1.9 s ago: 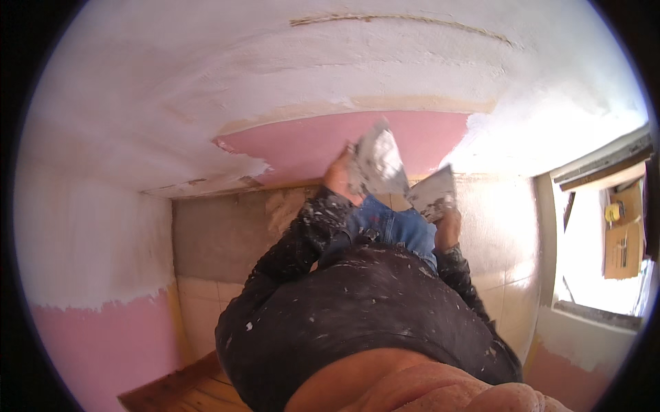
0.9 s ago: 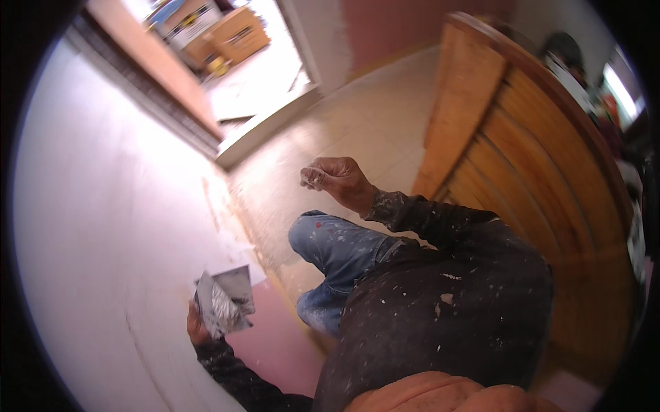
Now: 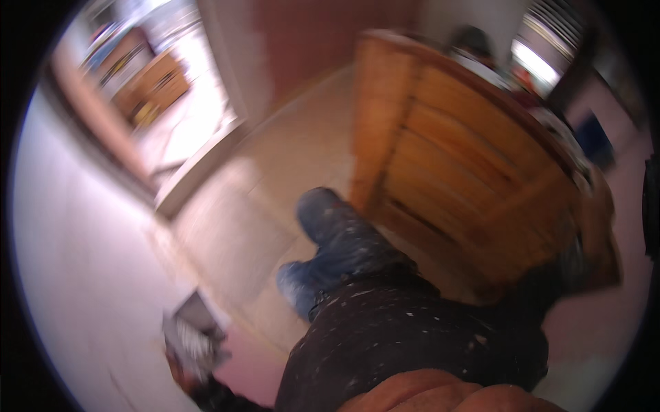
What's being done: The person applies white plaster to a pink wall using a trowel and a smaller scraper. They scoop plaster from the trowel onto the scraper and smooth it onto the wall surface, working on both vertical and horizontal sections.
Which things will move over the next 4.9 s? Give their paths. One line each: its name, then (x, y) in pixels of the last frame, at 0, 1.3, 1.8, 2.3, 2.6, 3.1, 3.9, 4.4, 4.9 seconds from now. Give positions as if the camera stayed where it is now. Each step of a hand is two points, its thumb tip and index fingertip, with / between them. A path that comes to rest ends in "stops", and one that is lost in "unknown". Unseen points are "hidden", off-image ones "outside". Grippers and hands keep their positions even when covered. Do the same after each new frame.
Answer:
wide metal plastering blade with a mound of plaster: (190, 344) (309, 394) outside outside (479, 411) outside (452, 399) (454, 399) (459, 398)
flat rectangular metal scraper: (202, 320) (315, 361) (321, 380) (419, 400) (454, 408) (441, 408) (431, 398) (432, 397) (439, 397)
left hand: (182, 320)/(190, 304) (265, 402)/(292, 391) outside outside outside outside outside outside outside

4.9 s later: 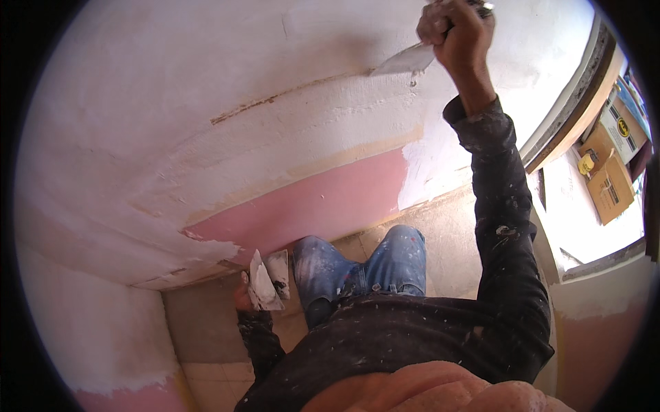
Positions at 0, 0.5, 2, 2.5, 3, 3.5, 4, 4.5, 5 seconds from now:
putty knife with dark handle: (427, 51) (467, 48) (367, 69) (370, 60) (394, 49) (368, 66) (384, 59) (395, 52) (412, 59)
right hand: outside/(468, 11) (517, 24)/(509, 40) (387, 25)/(378, 34) (400, 4)/(403, 31) outside/(427, 13) (353, 27)/(364, 33) (404, 3)/(403, 11) (409, 1)/(412, 14) (433, 11)/(436, 29)

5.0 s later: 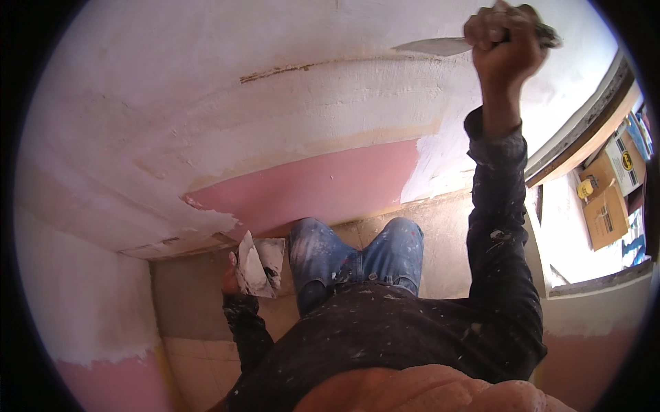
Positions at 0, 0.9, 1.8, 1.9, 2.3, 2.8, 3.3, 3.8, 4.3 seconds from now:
putty knife with dark handle: (464, 44) (402, 47) (376, 70) (400, 52) (384, 60) (381, 47) (358, 70) (358, 72) (342, 76)
right hand: (494, 4)/(494, 21) outside/(427, 10) (385, 23)/(383, 21) (415, 12)/(412, 12) (404, 14)/(402, 11) (427, 1)/(409, 0) (390, 12)/(383, 3) (397, 17)/(384, 13) (385, 21)/(375, 11)

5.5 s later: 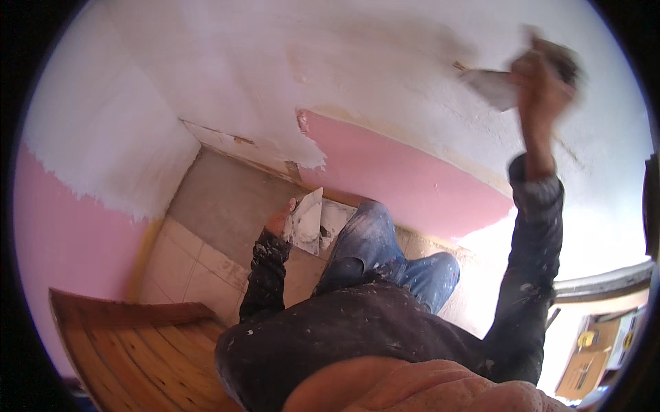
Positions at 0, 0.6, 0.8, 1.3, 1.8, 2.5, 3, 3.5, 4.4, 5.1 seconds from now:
wide metal plastering blade with a mound of plaster: (305, 221) (310, 226) (315, 226) (321, 226) (316, 228) (312, 227) (313, 228) (311, 232) stops
flat rectangular metal scraper: (334, 222) (341, 227) (345, 227) (348, 232) (346, 227) (341, 223) (343, 224) (340, 227) stops
putty knife with dark handle: (509, 85) (423, 216) (428, 252) (415, 260) (406, 88) (392, 62) (354, 56) (400, 179) (378, 168) (346, 75)
left hand: (291, 201)/(308, 203) (295, 203)/(309, 205) (299, 199)/(312, 203) (310, 200)/(322, 201) (297, 209)/(309, 207) (294, 209)/(307, 206) (295, 211)/(303, 206) (293, 210)/(307, 212) stops
right hand: (533, 61)/(531, 55) (418, 203)/(424, 205) (433, 226)/(434, 232) (422, 235)/(422, 237) (435, 72)/(436, 69) (429, 12)/(418, 17) (379, 7)/(372, 12) (387, 163)/(392, 164) (400, 162)/(401, 155) (385, 107)/(378, 80)

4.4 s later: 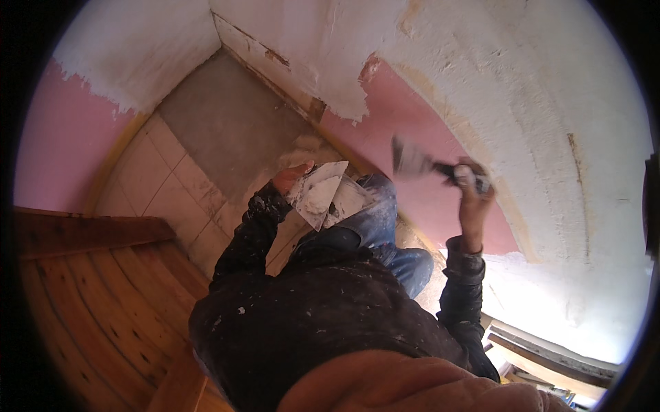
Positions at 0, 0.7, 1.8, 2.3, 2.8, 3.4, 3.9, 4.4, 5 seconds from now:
wide metal plastering blade with a mound of plaster: (319, 193) (322, 195) (328, 196) (350, 204) (354, 200) (349, 200) (325, 150) (335, 152) (352, 166)
flat rectangular metal scraper: (350, 200) (351, 200) (357, 209) (374, 222) (380, 214) (387, 209) (416, 175) (380, 241) (354, 237)
putty knife with dark handle: (431, 165) (468, 64) (472, 276) (418, 285) (373, 290) stops
left hand: (308, 164)/(324, 171) (309, 164)/(325, 170) (324, 165)/(335, 172) (360, 168)/(364, 183) (355, 167)/(366, 183) (351, 167)/(362, 182) (315, 122)/(335, 131) (329, 126)/(350, 132) (347, 141)/(364, 135)
right hand: (454, 170)/(455, 162) (476, 114)/(487, 87) (478, 298)/(475, 291) (384, 316)/(385, 311) (405, 284)/(411, 280) (376, 218)/(372, 211) (412, 190)/(407, 179) (380, 260)/(381, 248) (347, 256)/(359, 239)

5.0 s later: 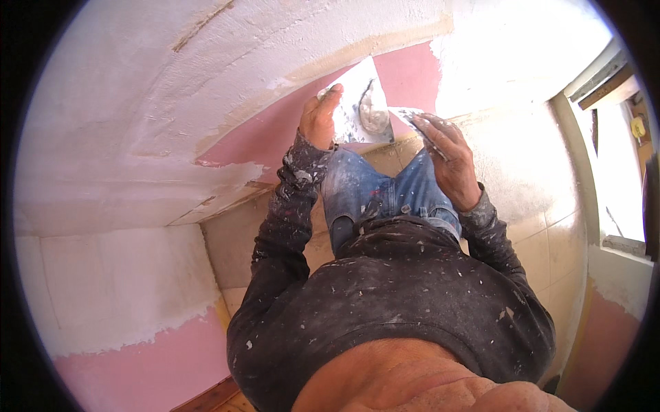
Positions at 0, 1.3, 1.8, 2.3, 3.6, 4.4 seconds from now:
wide metal plastering blade with a mound of plaster: (360, 107) (289, 47) (296, 41) (310, 40) (268, 67) (261, 63)
flat rectangular metal scraper: (417, 126) (493, 105) (501, 107) (508, 97) (488, 86) (481, 91)
left hand: (339, 99)/(340, 88) (258, 23)/(262, 31) (268, 16)/(278, 30) (274, 3)/(284, 25) (234, 24)/(247, 27) (230, 22)/(243, 27)
right hand: (430, 141)/(420, 120) (508, 108)/(498, 102) (520, 115)/(513, 109) (522, 107)/(516, 99) (482, 83)/(485, 74) (479, 90)/(478, 80)

